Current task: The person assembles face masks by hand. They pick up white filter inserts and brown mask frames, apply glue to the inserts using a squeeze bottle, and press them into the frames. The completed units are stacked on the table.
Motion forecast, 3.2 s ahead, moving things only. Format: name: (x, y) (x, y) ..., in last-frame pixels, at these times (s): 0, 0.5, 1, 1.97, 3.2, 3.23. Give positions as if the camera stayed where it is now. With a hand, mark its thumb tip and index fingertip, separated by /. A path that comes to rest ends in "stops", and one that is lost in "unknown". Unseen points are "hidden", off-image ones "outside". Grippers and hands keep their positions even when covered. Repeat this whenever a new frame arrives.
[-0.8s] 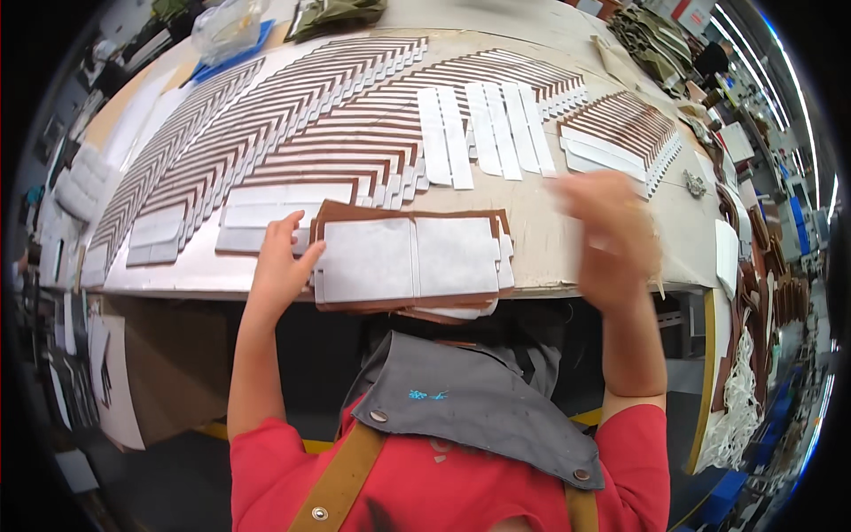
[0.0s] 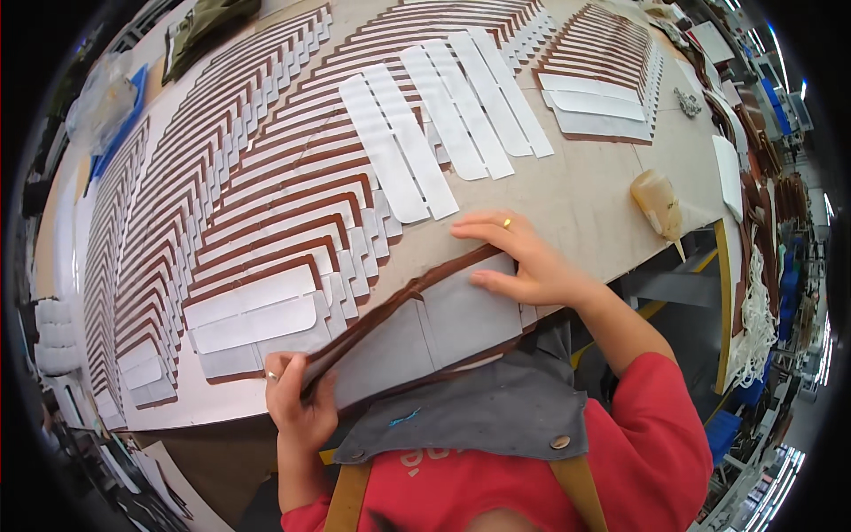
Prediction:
stack of brown frames with white panels: (423, 330) (434, 310) (447, 292) (435, 307) (428, 309) (428, 309)
left hand: (320, 369)/(293, 347) (303, 363)/(229, 339) (343, 314)/(308, 271) (333, 334)/(280, 282) (392, 180)/(384, 158) (392, 179)/(384, 157)
right hand: (477, 277)/(458, 236) (549, 239)/(534, 218) (534, 218)/(527, 200) (539, 242)/(544, 241) (643, 209)/(659, 180) (643, 210)/(659, 180)

